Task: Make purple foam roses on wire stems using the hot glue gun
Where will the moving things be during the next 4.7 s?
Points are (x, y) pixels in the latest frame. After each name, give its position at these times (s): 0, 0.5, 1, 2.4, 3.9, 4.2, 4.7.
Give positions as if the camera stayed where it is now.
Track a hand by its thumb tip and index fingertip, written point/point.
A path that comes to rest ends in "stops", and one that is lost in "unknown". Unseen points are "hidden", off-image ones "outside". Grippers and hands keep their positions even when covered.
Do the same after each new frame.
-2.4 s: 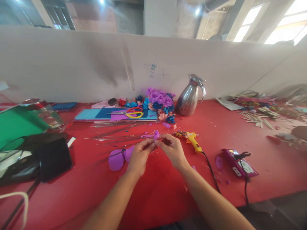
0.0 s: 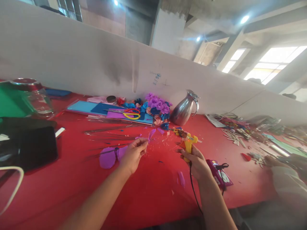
yellow hot glue gun: (188, 139) (174, 147) (170, 149) (190, 148) stops
right hand: (181, 150)/(181, 146) (170, 155)/(169, 152) (168, 158)/(169, 156) (152, 142)/(148, 142) (153, 146)/(148, 147) (152, 146)/(148, 147) (152, 146)/(150, 145)

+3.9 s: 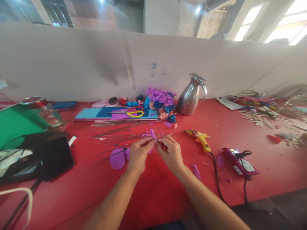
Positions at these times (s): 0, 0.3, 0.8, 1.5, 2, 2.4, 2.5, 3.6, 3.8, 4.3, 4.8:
purple foam rosebud on wire stem: (153, 134) (152, 132) (153, 134) (157, 137) (157, 136) (157, 136) (156, 136) (139, 123) (127, 123) (121, 127) (124, 129)
left hand: (158, 141)/(157, 137) (156, 140)/(155, 137) (155, 142)/(156, 140) (154, 142)/(159, 143) (154, 142)/(158, 141) (156, 142)/(159, 140) (156, 141)/(159, 140) (143, 132)/(143, 131) (131, 131)/(130, 131) (124, 135)/(124, 136) (127, 137)/(126, 137)
right hand: (158, 143)/(154, 144) (157, 143)/(153, 145) (158, 143)/(155, 142) (156, 143)/(156, 142) (157, 143)/(157, 141) (157, 143)/(157, 142) (157, 143)/(157, 142) (160, 138)/(158, 137) (155, 146)/(153, 146) (137, 158)/(135, 157) (140, 149)/(137, 150)

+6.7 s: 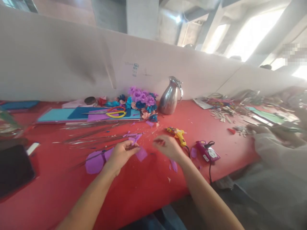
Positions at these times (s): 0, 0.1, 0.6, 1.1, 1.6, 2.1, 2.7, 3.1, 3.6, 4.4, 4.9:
purple foam rosebud on wire stem: (137, 137) (137, 139) (139, 140) (136, 139) (138, 139) (139, 140) (139, 141) (140, 141) (140, 141) (134, 135) (127, 130)
yellow hot glue gun: (179, 135) (177, 134) (173, 140) (185, 130) (164, 151) (158, 155) (157, 155) (159, 153) (160, 153) (166, 135) (167, 135)
purple foam petal: (141, 154) (142, 154) (143, 156) (141, 154) (142, 156) (142, 155) (142, 155) (142, 155) (143, 156) (140, 146) (138, 135)
left hand: (141, 148)/(138, 147) (141, 149)/(138, 148) (140, 152)/(138, 153) (138, 150)/(135, 153) (139, 152)/(136, 154) (139, 154)/(136, 154) (137, 157)/(136, 155) (137, 157)/(138, 154) (137, 157)/(138, 154) (135, 148)/(133, 147) (129, 141)/(129, 140)
right hand: (158, 143)/(156, 143) (173, 137)/(173, 135) (179, 147)/(174, 139) (178, 139)/(179, 136) (162, 159)/(164, 165) (157, 161)/(162, 168) (157, 162)/(165, 169) (158, 158)/(167, 167) (160, 158)/(169, 167) (166, 132)/(170, 137) (139, 133)/(136, 134)

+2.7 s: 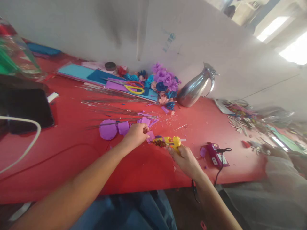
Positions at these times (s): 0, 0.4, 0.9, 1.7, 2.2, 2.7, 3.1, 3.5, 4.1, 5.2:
purple foam rosebud on wire stem: (153, 123) (153, 123) (153, 123) (151, 115) (146, 107) (150, 108) (151, 109) (152, 111) (153, 111) (152, 108)
yellow hot glue gun: (171, 142) (173, 140) (175, 141) (182, 125) (185, 126) stops
purple foam petal: (150, 136) (150, 137) (151, 137) (152, 127) (153, 115) (157, 110) (156, 110) (155, 110) (153, 111) (152, 108)
left hand: (147, 137)/(147, 134) (147, 137)/(148, 134) (147, 137)/(148, 134) (149, 128)/(147, 125) (147, 118)/(145, 117) (149, 114)/(147, 121) (150, 115)/(147, 122) (151, 116)/(147, 122) (151, 117)/(148, 119) (151, 115)/(147, 115)
right hand: (168, 147)/(174, 157) (171, 145)/(177, 155) (173, 145)/(178, 156) (182, 123)/(183, 128) (158, 114)/(153, 115) (161, 109)/(156, 109) (160, 108)/(155, 109) (159, 109)/(154, 109) (159, 109)/(154, 110) (152, 114)/(151, 114)

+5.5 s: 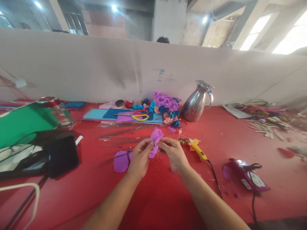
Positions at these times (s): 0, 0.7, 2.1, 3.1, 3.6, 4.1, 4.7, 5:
right hand: (156, 142)/(155, 143) (157, 142)/(154, 142) (162, 137)/(162, 138) (156, 143)/(156, 144) (157, 143)/(157, 145) (155, 141)/(157, 145) (155, 143)/(155, 145) (156, 145)/(154, 145)

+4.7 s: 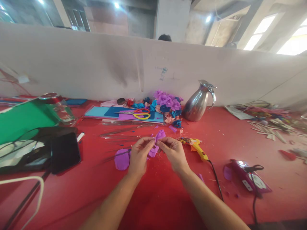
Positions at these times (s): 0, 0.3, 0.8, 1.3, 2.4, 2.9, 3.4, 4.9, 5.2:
left hand: (154, 142)/(154, 141) (155, 141)/(154, 140) (156, 141)/(157, 142) (156, 142)/(157, 142) (156, 142)/(157, 144) (159, 143)/(159, 146) stops
right hand: (156, 142)/(157, 144) (157, 143)/(155, 144) (157, 142)/(157, 142) (157, 143)/(156, 145) (161, 140)/(162, 144) (164, 140)/(164, 143) (166, 137)/(164, 140) (164, 136)/(160, 137) (168, 134)/(165, 132)

